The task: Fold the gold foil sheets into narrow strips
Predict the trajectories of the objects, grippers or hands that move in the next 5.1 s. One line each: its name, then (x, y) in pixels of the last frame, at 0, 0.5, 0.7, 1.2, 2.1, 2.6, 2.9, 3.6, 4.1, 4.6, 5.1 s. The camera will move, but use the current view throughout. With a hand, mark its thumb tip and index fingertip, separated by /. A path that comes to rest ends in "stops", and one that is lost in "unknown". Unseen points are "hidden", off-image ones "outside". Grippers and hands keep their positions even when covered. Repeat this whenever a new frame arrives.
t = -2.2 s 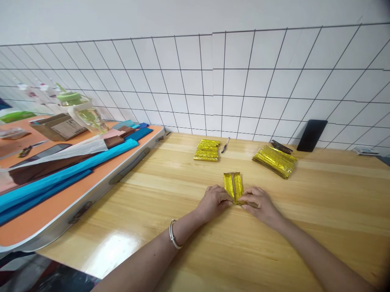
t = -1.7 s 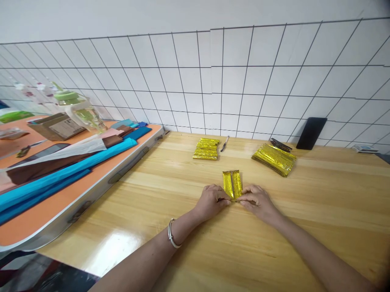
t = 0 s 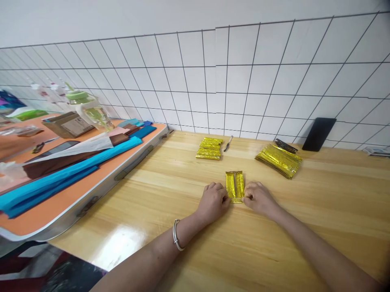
left hand: (229, 199)/(225, 201) (229, 199)/(227, 199) (230, 201)/(232, 202) (235, 214)/(236, 212) (230, 214)/(237, 207) (227, 213)/(232, 212) (227, 212)/(229, 213) (231, 211)/(236, 206) (223, 209)/(226, 210) (223, 204)/(224, 208) (227, 203)/(225, 206)
right hand: (244, 198)/(250, 203) (244, 199)/(250, 202) (244, 199)/(250, 199) (245, 199)/(249, 198) (243, 198)/(247, 189) (247, 198)/(247, 188) (248, 198)/(247, 187) (241, 199)/(244, 184) (247, 200)/(246, 185) (251, 199)/(243, 185) (246, 208)/(232, 205)

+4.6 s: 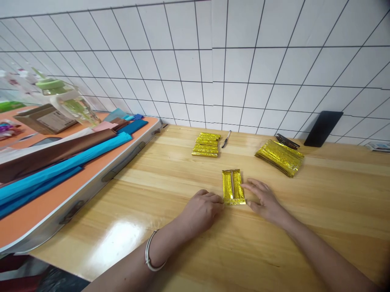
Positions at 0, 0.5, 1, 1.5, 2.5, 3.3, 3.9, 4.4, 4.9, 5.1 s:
folded gold foil sheet: (233, 187) (233, 186) (232, 187) (234, 187) (233, 185) (234, 190) (234, 194) (235, 196) (238, 185) (238, 181)
left hand: (221, 209)/(222, 212) (226, 207)/(224, 210) (227, 203)/(225, 203) (228, 202)/(225, 202) (220, 201)/(227, 202) (215, 190)/(224, 184) (218, 199)/(228, 196) (221, 203)/(227, 186) (225, 199)/(230, 181) (224, 189)/(228, 173)
right hand: (251, 201)/(243, 186) (246, 212)/(231, 208) (239, 205)/(238, 203) (240, 204)/(239, 202) (253, 200)/(245, 199) (252, 196)/(243, 194) (250, 201)/(246, 200) (251, 216)/(245, 197) (254, 197)/(246, 182) (257, 190)/(251, 178)

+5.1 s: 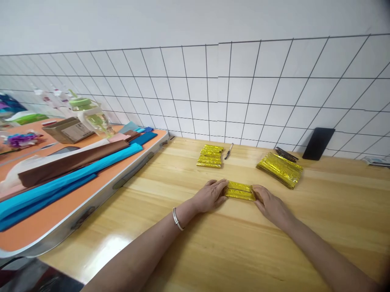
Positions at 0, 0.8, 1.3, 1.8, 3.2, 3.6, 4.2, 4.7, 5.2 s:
left hand: (227, 198)/(231, 183) (226, 197)/(229, 195) (225, 194)/(228, 197) (228, 192)/(228, 196) (227, 193)/(226, 195) stops
right hand: (258, 200)/(252, 188) (259, 199)/(253, 197) (257, 201)/(255, 201) (257, 198)/(258, 202) (256, 199)/(257, 202) (256, 198)/(257, 202) (256, 198)/(257, 200) (255, 199)/(258, 201) (254, 198)/(261, 201)

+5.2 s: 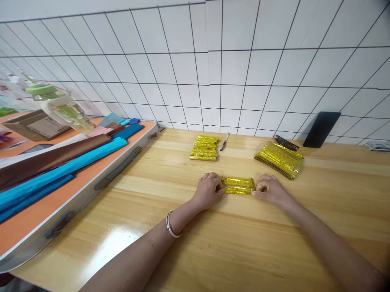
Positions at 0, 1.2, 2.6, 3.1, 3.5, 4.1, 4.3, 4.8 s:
left hand: (222, 189)/(221, 190) (232, 202)/(241, 197) (238, 215)/(242, 196) (225, 210)/(236, 197) (220, 195)/(227, 187) (225, 191)/(223, 193) (224, 191)/(222, 193) (223, 192)/(221, 190)
right hand: (253, 193)/(260, 195) (256, 192)/(259, 192) (255, 206)/(243, 196) (260, 200)/(258, 191) (257, 197)/(254, 195) (257, 196)/(257, 199) (256, 195)/(257, 198) (256, 195)/(258, 195)

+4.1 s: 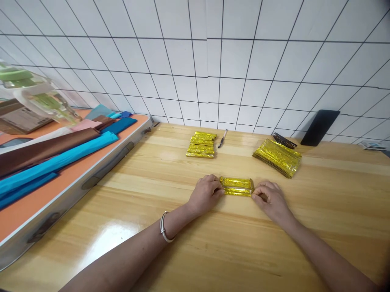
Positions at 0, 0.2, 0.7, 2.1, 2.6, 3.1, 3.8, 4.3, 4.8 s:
left hand: (223, 190)/(221, 193) (222, 190)/(220, 192) (221, 191)/(219, 189) (225, 200)/(236, 196) (224, 206)/(231, 201) (229, 210)/(232, 204) (232, 210)/(240, 198) (234, 210)/(240, 203) (234, 210)/(240, 202)
right hand: (255, 195)/(256, 198) (255, 194)/(256, 198) (255, 194)/(257, 194) (255, 201)/(239, 196) (257, 201)/(243, 197) (255, 205)/(243, 197) (265, 200)/(247, 197) (264, 196)/(249, 193) (268, 199)/(258, 195)

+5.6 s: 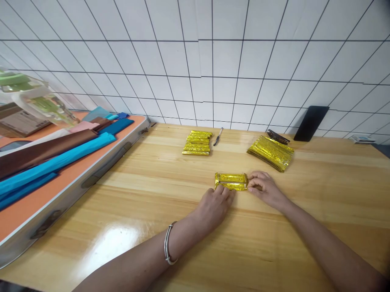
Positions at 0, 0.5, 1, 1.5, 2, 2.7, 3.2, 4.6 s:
left hand: (226, 203)/(234, 192) (226, 202)/(234, 193) (231, 202)/(233, 199) (246, 206)/(247, 196) (246, 206)/(248, 195) (234, 217)/(240, 201) (219, 204)/(225, 192) (223, 206)/(224, 190)
right hand: (250, 188)/(249, 189) (249, 188)/(251, 190) (250, 189)/(252, 190) (250, 189)/(252, 191) (253, 187)/(257, 189) (251, 189)/(253, 186) (251, 189)/(252, 186) (260, 197)/(243, 191)

